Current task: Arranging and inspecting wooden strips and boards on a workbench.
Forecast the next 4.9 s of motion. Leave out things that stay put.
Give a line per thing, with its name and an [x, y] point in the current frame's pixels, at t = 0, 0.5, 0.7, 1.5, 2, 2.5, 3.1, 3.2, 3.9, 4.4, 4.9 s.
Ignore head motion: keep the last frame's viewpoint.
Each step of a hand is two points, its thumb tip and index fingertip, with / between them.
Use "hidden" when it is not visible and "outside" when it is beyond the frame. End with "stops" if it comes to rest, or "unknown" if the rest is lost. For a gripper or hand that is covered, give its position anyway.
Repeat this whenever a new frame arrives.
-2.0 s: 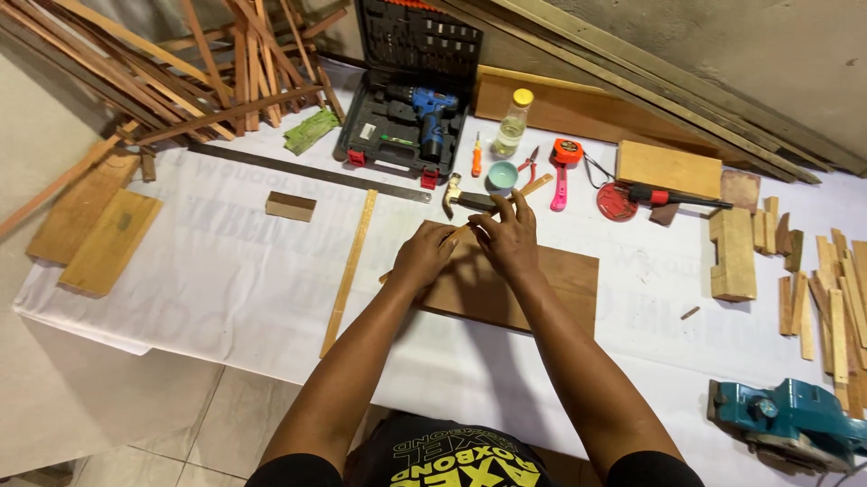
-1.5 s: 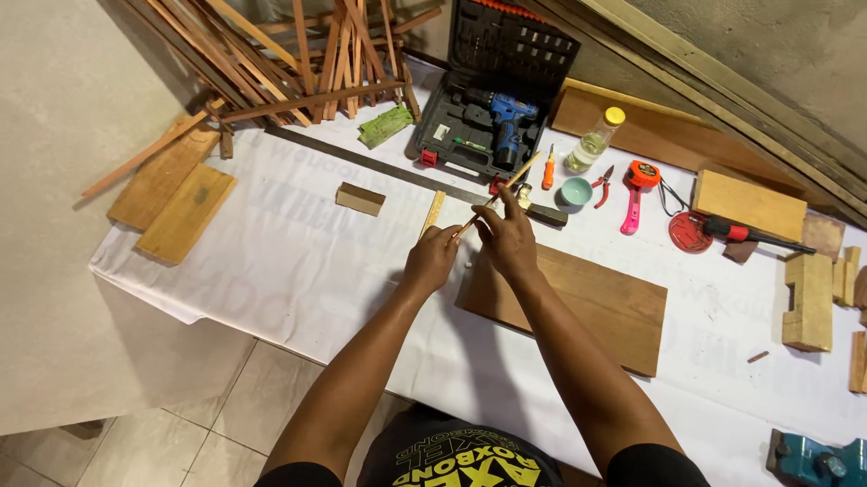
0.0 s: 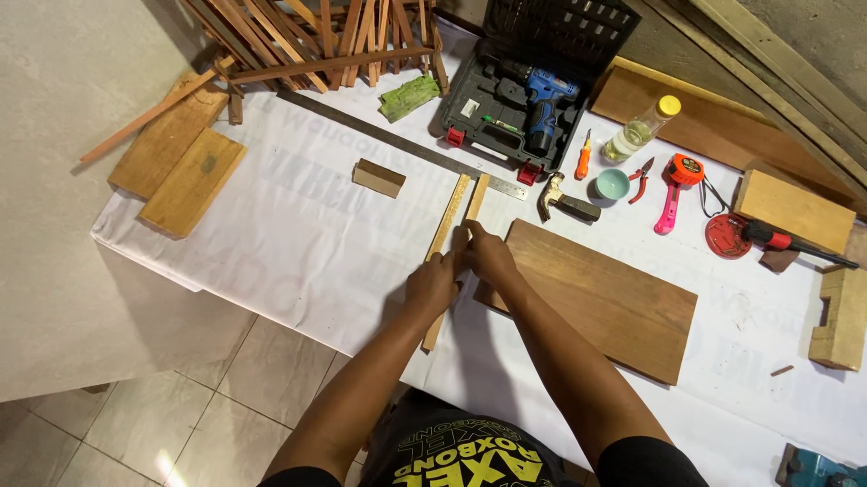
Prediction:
long pale wooden strip: [457, 262] [460, 269] [464, 274] [451, 297] [451, 297] [451, 297] hidden hidden hidden hidden hidden
left hand: [452, 285]/[450, 255] [464, 290]/[453, 258] [481, 274]/[479, 241] [704, 352]/[720, 327] [808, 408]/[847, 392] outside outside outside outside outside outside
right hand: [461, 253]/[466, 222] [470, 254]/[471, 228] [492, 254]/[494, 230] [721, 360]/[739, 340] [837, 421]/outside outside outside outside outside outside outside

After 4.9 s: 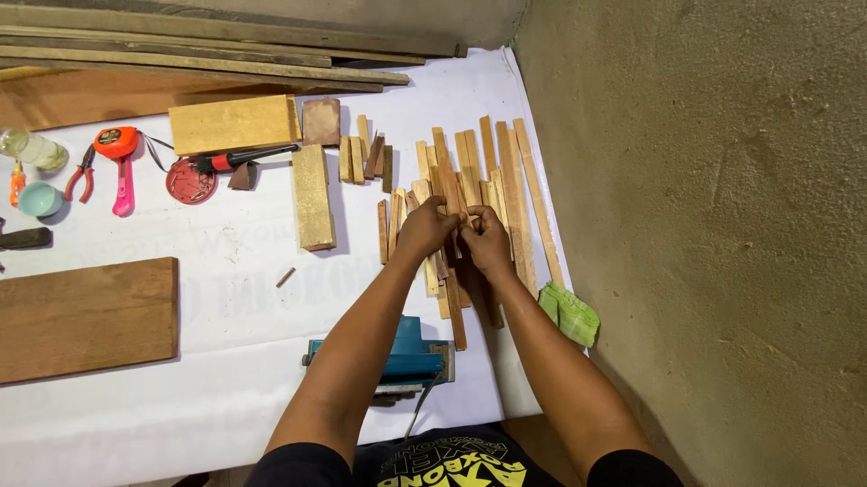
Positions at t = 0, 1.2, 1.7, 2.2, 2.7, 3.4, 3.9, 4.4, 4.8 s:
short pale wooden strip: [452, 200] [458, 203] [457, 206] [459, 209] [463, 211] [459, 204] [442, 205] [307, 236] [216, 276]
short tan wooden strip: [469, 200] [463, 181] [467, 194] [473, 209] [472, 211] hidden hidden hidden hidden
left hand: [462, 216]/[446, 202] [461, 209]/[459, 208] [460, 217]/[452, 198] [458, 212]/[452, 203] [460, 213]/[460, 209] [466, 206]/[467, 193] [445, 205]/[440, 201] [305, 249]/[305, 217] [207, 290]/[211, 263]
right hand: [461, 226]/[466, 215] [482, 221]/[472, 219] [483, 229]/[480, 218] [474, 230]/[478, 223] [471, 233]/[472, 224] [471, 224]/[465, 219] [452, 225]/[448, 223] [313, 267]/[316, 254] [216, 295]/[227, 279]

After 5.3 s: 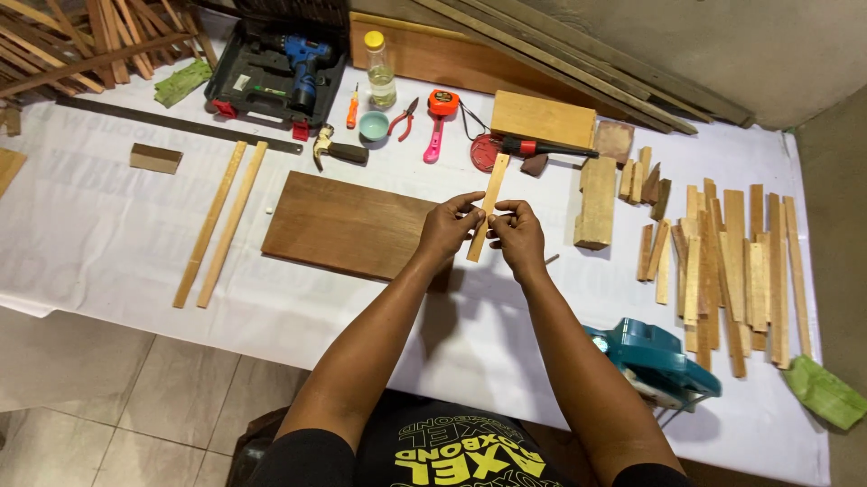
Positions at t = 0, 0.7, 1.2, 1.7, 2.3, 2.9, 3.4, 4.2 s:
long pale wooden strip: [232, 225] [232, 225] [232, 225] [232, 225] [232, 225] [232, 225] [237, 202] [239, 190]
short pale wooden strip: [488, 207] [366, 197] [308, 188] [236, 176] [214, 189] [204, 183] [199, 189] [199, 189]
left hand: [481, 211]/[484, 195] [355, 200]/[359, 181] [302, 197]/[303, 179] [228, 188]/[232, 171] [207, 199]/[214, 181] [211, 183]/[205, 163] [232, 191]/[233, 183] [239, 184]/[239, 169]
right hand: [490, 217]/[497, 209] [368, 201]/[376, 195] [306, 190]/[313, 186] [225, 183]/[235, 180] [194, 185]/[203, 189] [213, 179]/[224, 175] [234, 182]/[249, 177] [251, 180]/[250, 168]

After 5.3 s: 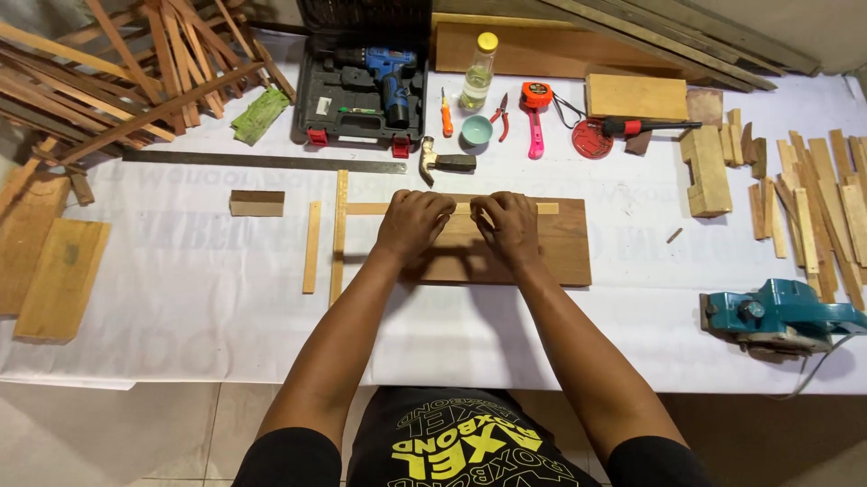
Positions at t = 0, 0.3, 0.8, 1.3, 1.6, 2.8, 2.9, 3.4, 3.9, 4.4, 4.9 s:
long pale wooden strip: [454, 208] [500, 199] [520, 219] [503, 241] [499, 245] stops
left hand: [448, 215]/[448, 202] [498, 204]/[496, 199] [523, 217]/[518, 213] [498, 246]/[500, 234] [488, 250]/[491, 241] [485, 249]/[486, 241] [486, 249]/[489, 240] [533, 245]/[534, 224] [499, 228]/[497, 205] [398, 223]/[398, 200] [337, 221]/[333, 200]
right hand: [474, 213]/[475, 203] [527, 208]/[527, 199] [550, 219]/[548, 213] [530, 247]/[530, 234] [524, 249]/[525, 239] [521, 251]/[521, 241] [523, 251]/[521, 241] [545, 239]/[547, 227] [507, 226]/[506, 207] [406, 226]/[407, 203] [346, 225]/[343, 201]

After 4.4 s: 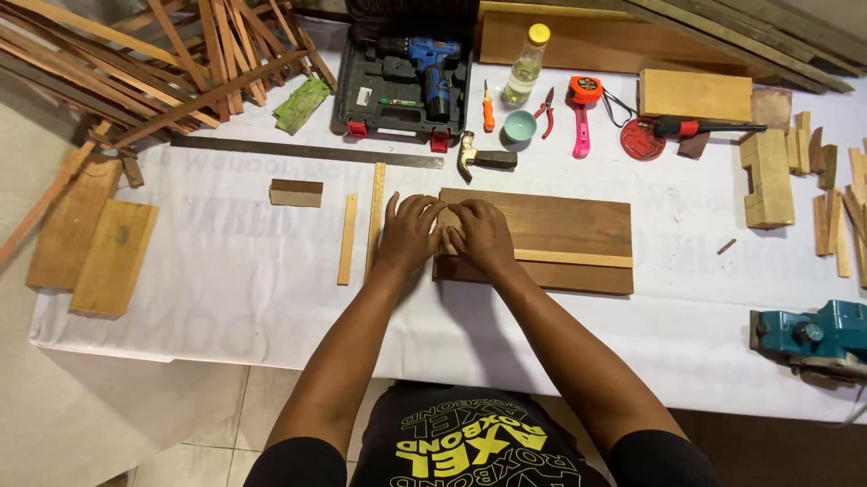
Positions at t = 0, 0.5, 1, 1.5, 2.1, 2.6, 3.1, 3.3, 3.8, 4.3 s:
long pale wooden strip: [535, 256] [535, 256] [535, 256] [535, 256] [535, 256] [535, 256] [559, 258] [557, 256] [560, 256] [569, 256]
folded brown sandpaper: [295, 192] [295, 192] [295, 192] [300, 197] [323, 189] [457, 217] [521, 245] [532, 247] [548, 253] [597, 250]
left hand: [442, 225]/[442, 202] [380, 221]/[378, 200] [304, 210]/[300, 190] [299, 213]/[298, 185] [318, 193]/[322, 179] [452, 225]/[454, 202] [506, 268]/[511, 254] [514, 267]/[517, 259] [528, 257]/[525, 253] [563, 257]/[563, 245]
right hand: [450, 229]/[452, 205] [389, 225]/[387, 201] [321, 213]/[317, 188] [310, 208]/[308, 185] [324, 203]/[335, 200] [459, 228]/[462, 212] [519, 265]/[521, 239] [527, 267]/[531, 245] [537, 272]/[541, 253] [590, 270]/[588, 249]

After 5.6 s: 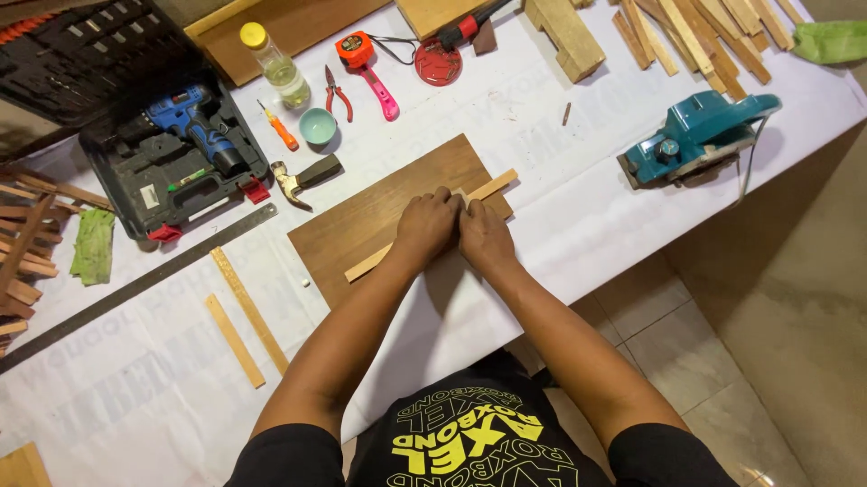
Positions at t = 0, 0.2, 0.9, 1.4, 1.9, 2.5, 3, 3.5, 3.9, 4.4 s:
long pale wooden strip: [432, 226] [435, 225] [452, 207] [437, 207] [442, 199] [448, 196] [449, 201] [450, 208] stops
folded brown sandpaper: [463, 202] [460, 201] [449, 204] [404, 218] [413, 213] [428, 211] [409, 222] [461, 203] [422, 225] [491, 184]
left hand: [450, 214]/[452, 206] [447, 215]/[449, 195] [455, 234]/[444, 204] [432, 257]/[397, 227] [417, 244]/[392, 225] [405, 251]/[387, 226] [412, 262]/[388, 232] [421, 274]/[400, 235] stops
right hand: [465, 221]/[465, 220] [462, 224]/[461, 219] [460, 224]/[450, 210] [427, 236]/[408, 224] [435, 227]/[412, 216] [452, 220]/[428, 212] [427, 244]/[406, 230] [477, 220]/[459, 205] [437, 241]/[420, 226] [500, 202]/[489, 185]

